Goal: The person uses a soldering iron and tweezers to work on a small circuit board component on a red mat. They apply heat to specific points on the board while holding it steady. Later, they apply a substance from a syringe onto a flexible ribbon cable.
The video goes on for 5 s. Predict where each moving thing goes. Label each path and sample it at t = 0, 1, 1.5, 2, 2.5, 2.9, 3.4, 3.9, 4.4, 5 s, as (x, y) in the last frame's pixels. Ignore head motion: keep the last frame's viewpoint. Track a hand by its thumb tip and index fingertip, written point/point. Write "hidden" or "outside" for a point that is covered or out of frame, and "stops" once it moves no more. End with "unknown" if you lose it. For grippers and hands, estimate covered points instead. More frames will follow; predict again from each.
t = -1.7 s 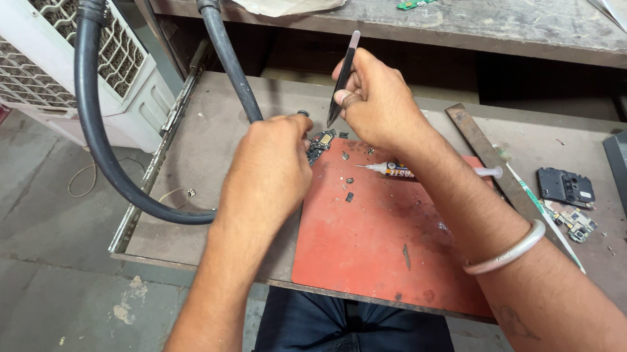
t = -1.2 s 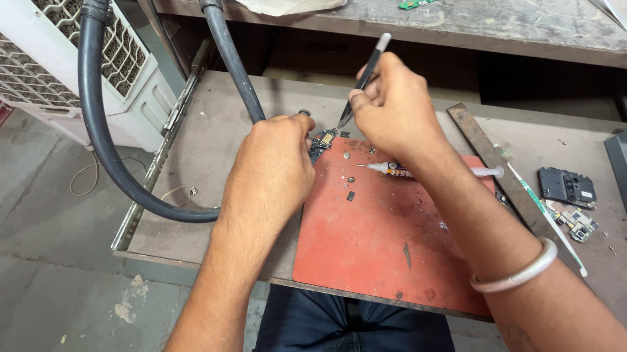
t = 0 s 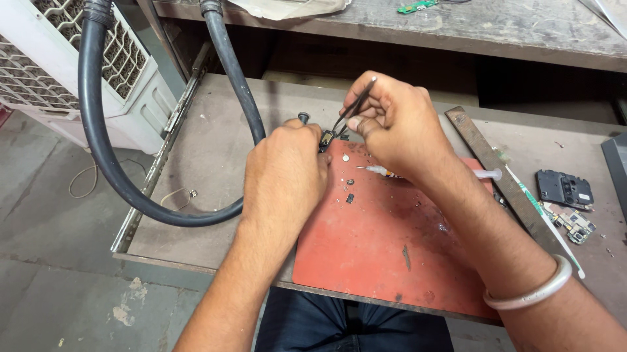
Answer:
black metal tweezers: (353, 108) (366, 154) (348, 146) (358, 140) (418, 138) (497, 206) (596, 235) (535, 167) (542, 153) (502, 176)
black flexible ribbon cable: hidden (328, 138) (329, 136) (337, 129) (372, 116) (430, 160) (455, 154) (489, 161) (483, 174) (439, 181)
left hand: (325, 155)/(313, 148) (314, 154)/(311, 149) (307, 152)/(306, 148) (303, 144)/(296, 143) (308, 149)/(301, 145) (376, 146)/(380, 141) (438, 170)/(429, 178) (463, 189)/(467, 184) (430, 206)/(424, 209) (436, 187)/(438, 134)
right hand: (357, 119)/(349, 108) (362, 155)/(353, 142) (360, 160)/(363, 158) (371, 155)/(377, 159) (427, 145)/(439, 166) (495, 194)/(503, 209) (552, 200)/(579, 202) (483, 157)/(476, 169) (496, 146)/(487, 165) (462, 177)/(449, 168)

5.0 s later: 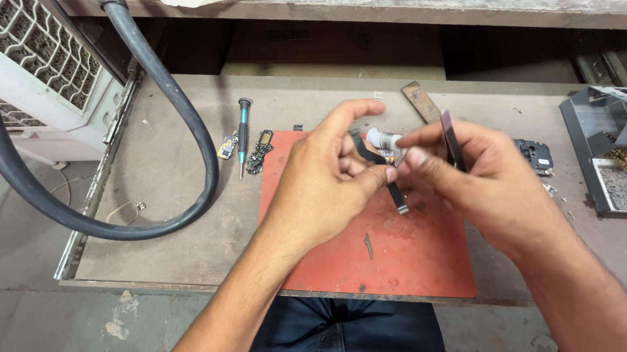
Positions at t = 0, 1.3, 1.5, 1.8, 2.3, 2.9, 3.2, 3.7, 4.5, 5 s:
black metal tweezers: (455, 152) (433, 193) (423, 206) (434, 192) (421, 203) (462, 152) (452, 140) (415, 177) (416, 172) (416, 172)
black flexible ribbon cable: (382, 168) (375, 208) (375, 206) (379, 207) (383, 207) (359, 205) stops
flux paste syringe: (390, 156) (390, 156) (390, 156) (390, 156) (390, 156) (390, 156) (390, 156) (392, 155) (359, 149) (409, 128)
left hand: (385, 173)/(382, 115) (364, 208)/(364, 198) (361, 209)/(367, 199) (366, 210)/(375, 201) (369, 210)/(374, 206) (360, 160)/(372, 142) (375, 146)/(391, 118) (356, 158)/(362, 127) (309, 155)/(329, 137) (366, 161)/(378, 138)
right hand: (414, 158)/(401, 150) (408, 208)/(400, 194) (402, 218)/(396, 201) (413, 204)/(402, 186) (400, 216)/(398, 197) (451, 172)/(432, 154) (448, 158)/(446, 131) (421, 189)/(409, 172) (408, 138)/(399, 127) (455, 140)/(497, 58)

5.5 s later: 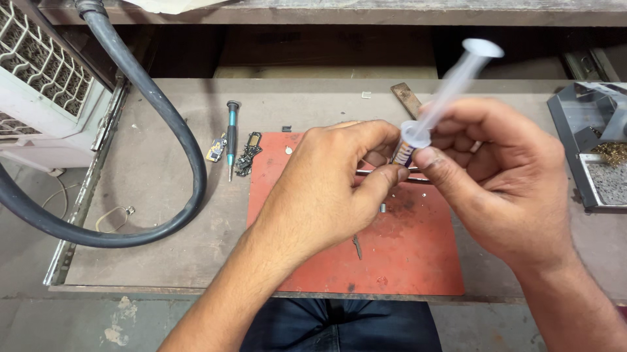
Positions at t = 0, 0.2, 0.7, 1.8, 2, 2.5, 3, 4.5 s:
flux paste syringe: (415, 135) (405, 135) (354, 123) (343, 138) (342, 140) (345, 142) (347, 143) (343, 138)
left hand: (390, 169)/(399, 151) (390, 166)/(403, 132) (355, 158)/(294, 16) (350, 166)/(289, 63) (348, 167)/(290, 65) (351, 168)/(294, 66) (351, 169)/(296, 67) (347, 165)/(292, 61)
right hand: (423, 154)/(434, 107) (423, 159)/(424, 122) (425, 168)/(423, 138) (407, 213)/(398, 191) (405, 214)/(397, 192) (405, 215)/(396, 192) (405, 215)/(397, 192) (413, 193)/(406, 166)

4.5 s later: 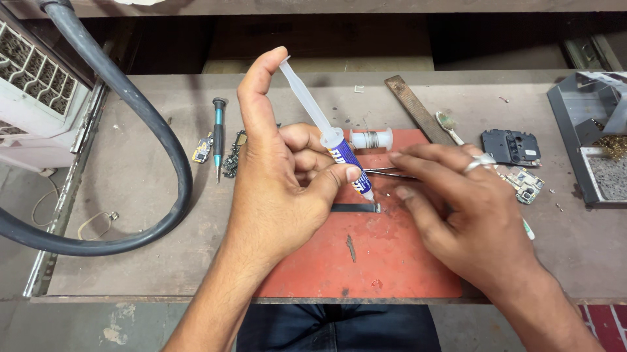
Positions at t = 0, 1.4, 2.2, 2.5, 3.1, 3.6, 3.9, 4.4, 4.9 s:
black metal tweezers: (390, 172) (451, 184) stops
left hand: (337, 165)/(275, 57) (338, 163)/(275, 55) (334, 163)/(275, 57) (338, 162)/(275, 54) (342, 165)/(285, 55) stops
right hand: (407, 192)/(399, 165) (437, 196)/(469, 168) (435, 201)/(466, 178) stops

